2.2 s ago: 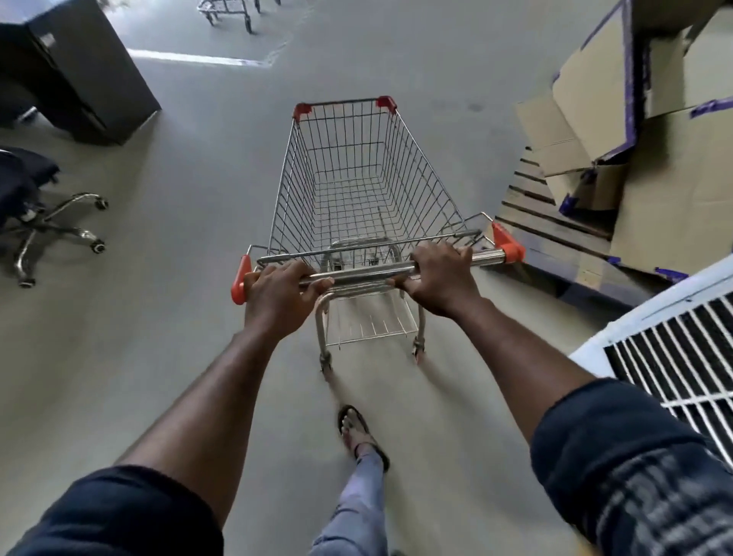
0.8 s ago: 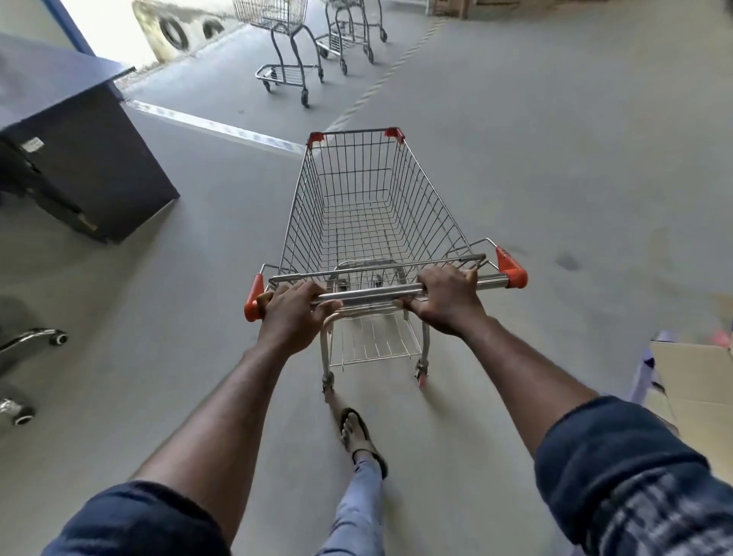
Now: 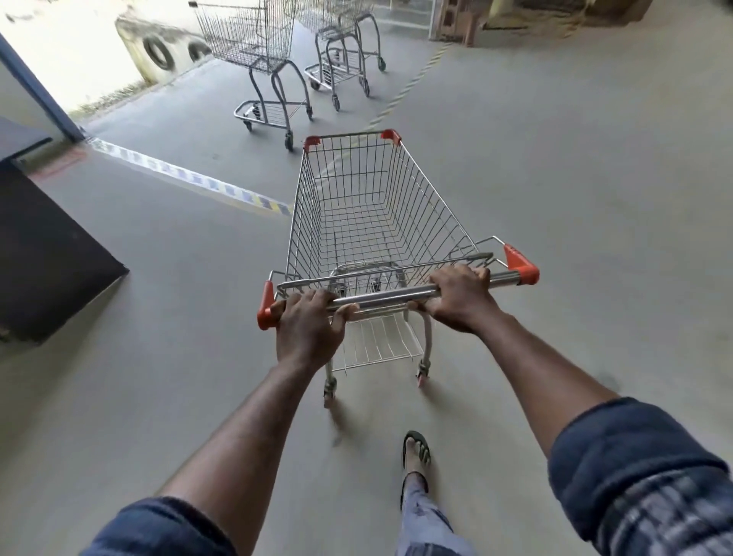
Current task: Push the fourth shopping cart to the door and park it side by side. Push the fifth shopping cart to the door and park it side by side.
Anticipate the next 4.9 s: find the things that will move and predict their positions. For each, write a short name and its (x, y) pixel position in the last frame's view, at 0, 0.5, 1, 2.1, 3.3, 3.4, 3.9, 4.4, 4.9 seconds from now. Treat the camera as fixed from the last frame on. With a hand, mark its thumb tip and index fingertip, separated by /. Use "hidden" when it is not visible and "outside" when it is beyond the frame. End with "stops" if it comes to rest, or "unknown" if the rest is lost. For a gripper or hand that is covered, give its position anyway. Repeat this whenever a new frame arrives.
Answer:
wire shopping cart with red corners: (361, 233) (353, 156) (326, 106) (253, 61) (203, 35) (202, 35) (201, 38) (203, 37) (207, 36)
left hand: (349, 305)/(335, 301) (370, 164)/(356, 170) (352, 90)/(342, 96) (276, 28)/(272, 33) (215, 1)/(212, 9) (215, 1)/(212, 9) (217, 6)/(215, 11) (223, 19)/(213, 9) (242, 34)/(227, 38)
right hand: (411, 301)/(435, 294) (407, 163)/(423, 157) (377, 88)/(391, 87) (296, 23)/(302, 22) (236, 6)/(239, 3) (236, 7)/(238, 3) (236, 1)/outside (256, 7)/outside (261, 25)/(256, 21)

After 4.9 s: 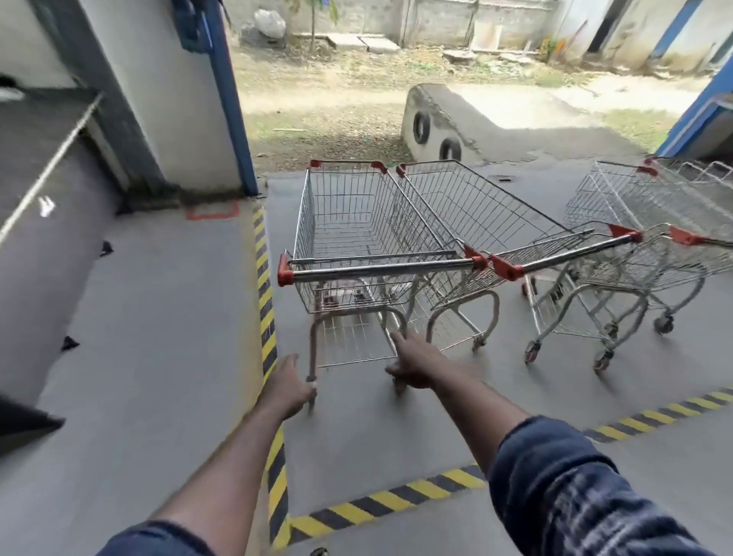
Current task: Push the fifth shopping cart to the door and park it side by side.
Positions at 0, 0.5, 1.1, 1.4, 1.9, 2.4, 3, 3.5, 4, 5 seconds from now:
left hand: (317, 382)/(294, 356) outside unknown
right hand: (386, 370)/(395, 339) (316, 531)/(318, 497) outside unknown

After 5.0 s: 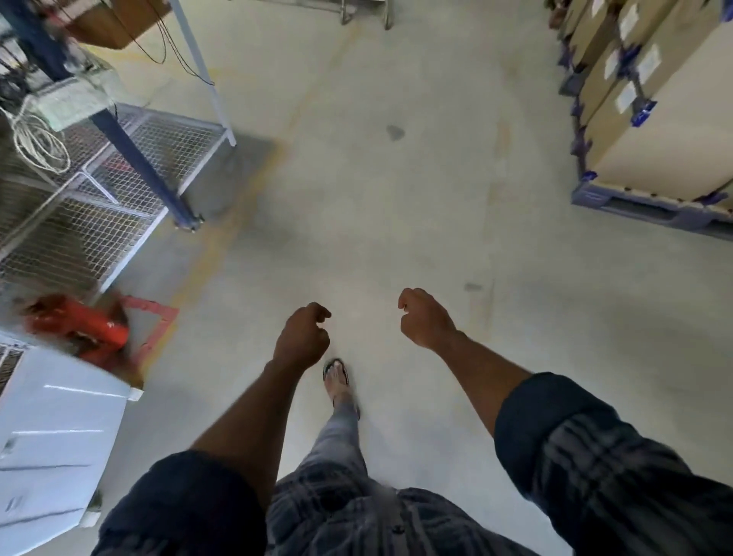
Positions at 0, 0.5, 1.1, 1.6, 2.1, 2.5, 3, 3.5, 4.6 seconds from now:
wire shopping cart with orange-red corners: (366, 9) (366, 9) (366, 9) (366, 9) (366, 9) (366, 9) (366, 9) outside outside
left hand: (313, 336)/(326, 319) (311, 125)/(324, 120) (333, 28)/(332, 30) outside outside outside outside outside outside
right hand: (416, 321)/(404, 311) (371, 140)/(372, 137) (380, 31)/(383, 32) outside outside outside outside outside outside

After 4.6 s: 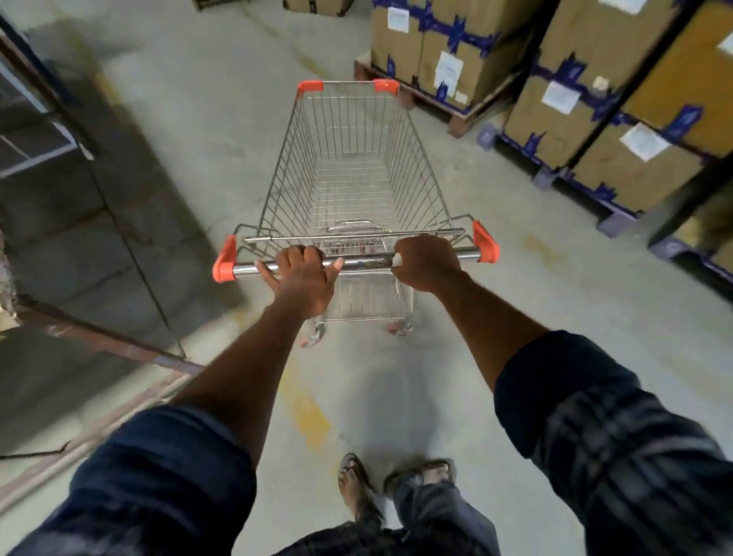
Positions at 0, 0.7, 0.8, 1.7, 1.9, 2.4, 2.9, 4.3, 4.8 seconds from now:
wire shopping cart with orange-red corners: (353, 186) (686, 234) outside outside outside outside outside hidden hidden
left hand: (336, 261)/(315, 263) (593, 277)/(564, 265) (629, 288)/(600, 272) outside outside outside outside unknown
right hand: (397, 264)/(401, 262) (648, 326)/(651, 324) (683, 339)/(690, 342) outside outside outside outside unknown

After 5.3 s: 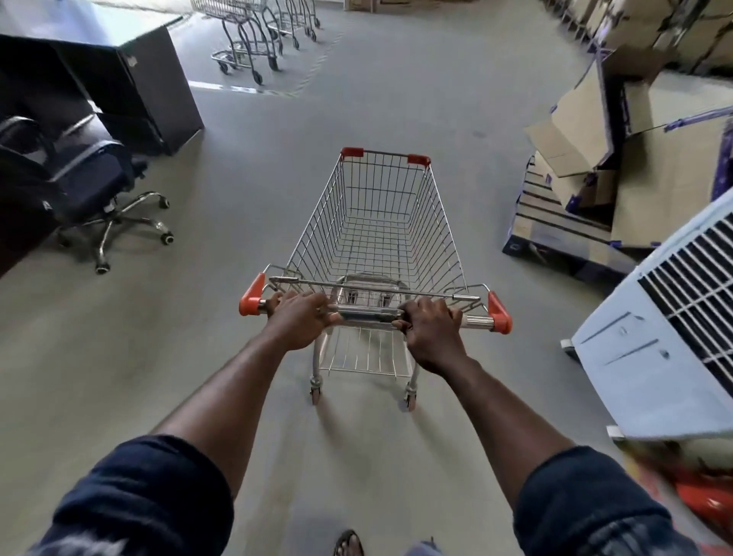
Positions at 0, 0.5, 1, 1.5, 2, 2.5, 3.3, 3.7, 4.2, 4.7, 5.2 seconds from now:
wire shopping cart with orange-red corners: (376, 244) (392, 128) (385, 69) (376, 28) (379, 3) outside outside outside outside outside outside
left hand: (338, 314)/(331, 309) (379, 174)/(373, 175) (370, 103)/(367, 105) (367, 54)/(362, 57) (367, 26)/(364, 29) (361, 5)/(358, 7) outside outside outside outside outside
right hand: (398, 321)/(400, 312) (422, 180)/(420, 174) (409, 108)/(406, 104) (394, 62)/(393, 60) (391, 31)/(390, 29) (382, 9)/(381, 8) outside outside outside outside outside

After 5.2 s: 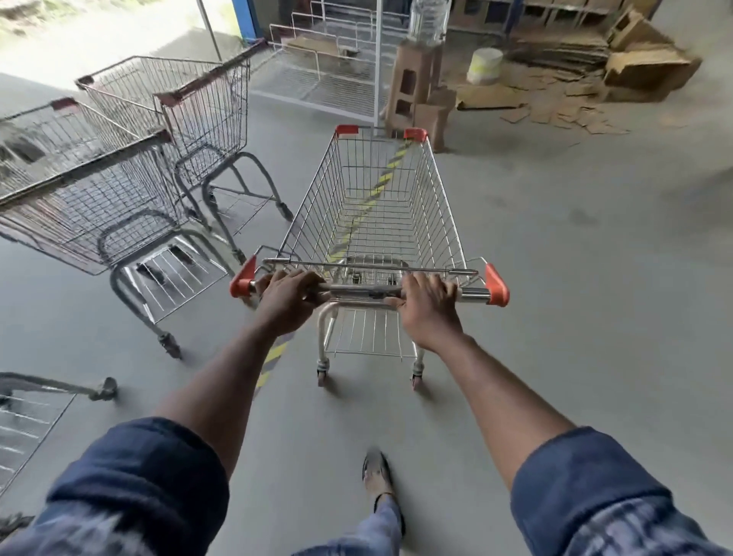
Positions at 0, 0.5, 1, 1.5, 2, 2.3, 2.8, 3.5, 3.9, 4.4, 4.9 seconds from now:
wire shopping cart with orange-red corners: (376, 222) (400, 110) (387, 44) (346, 14) outside outside outside outside outside stops
left hand: (329, 293)/(322, 288) (379, 158)/(372, 159) (391, 81)/(382, 86) (354, 44)/(348, 47) (321, 25)/(315, 30) (304, 16)/(301, 19) (287, 16)/(283, 15) (260, 29)/(258, 25) (273, 22)/(267, 27) (275, 27)/(266, 25) (276, 23)/(269, 21)
right hand: (392, 297)/(404, 293) (427, 163)/(425, 156) (421, 87)/(418, 83) (379, 43)/(378, 42) (342, 22)/(343, 22) (323, 12)/(323, 11) (309, 8)/(302, 5) (290, 11)/(288, 11) (299, 14)/(294, 11) (302, 18)/(294, 10) (307, 15)/(299, 9)

